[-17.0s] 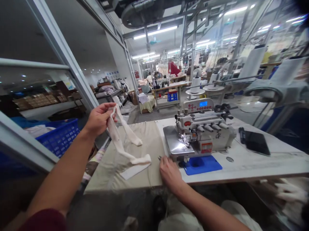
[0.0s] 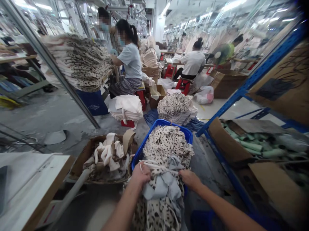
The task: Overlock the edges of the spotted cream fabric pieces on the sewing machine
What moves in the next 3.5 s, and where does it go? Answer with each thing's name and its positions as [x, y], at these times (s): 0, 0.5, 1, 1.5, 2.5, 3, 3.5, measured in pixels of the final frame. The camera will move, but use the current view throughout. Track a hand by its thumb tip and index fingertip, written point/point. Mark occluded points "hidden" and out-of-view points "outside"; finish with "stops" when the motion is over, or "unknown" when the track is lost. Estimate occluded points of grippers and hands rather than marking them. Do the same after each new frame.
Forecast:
cream fabric strip: [158, 168] [156, 167] [172, 181] [176, 181] [167, 171] [170, 173] [170, 171]
bundle of spotted cream and grey fabric pieces: [158, 196] [157, 194] [153, 201] [153, 201] [161, 202] stops
left hand: [143, 157]/[143, 164] [138, 164]/[135, 177] [169, 169]/[176, 186] [201, 226]/[186, 227] [166, 174]/[165, 173] [172, 182]/[168, 178] [168, 177]/[168, 177]
right hand: [182, 174]/[180, 176] [190, 175]/[188, 178] [178, 188]/[182, 197] [170, 175]/[170, 173] [169, 172]/[168, 174] stops

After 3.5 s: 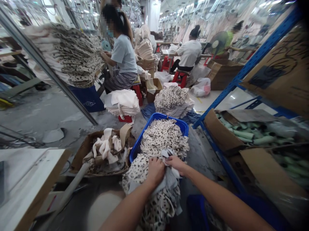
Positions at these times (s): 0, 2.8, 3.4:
cream fabric strip: [165, 160] [168, 172] [168, 172]
black marker pen: hidden [193, 181] [166, 187]
left hand: [163, 166]/[164, 166] [160, 204]/[157, 201] [152, 204]/[149, 200]
right hand: [164, 161]/[164, 162] [190, 174]/[184, 178] [165, 187]/[163, 184]

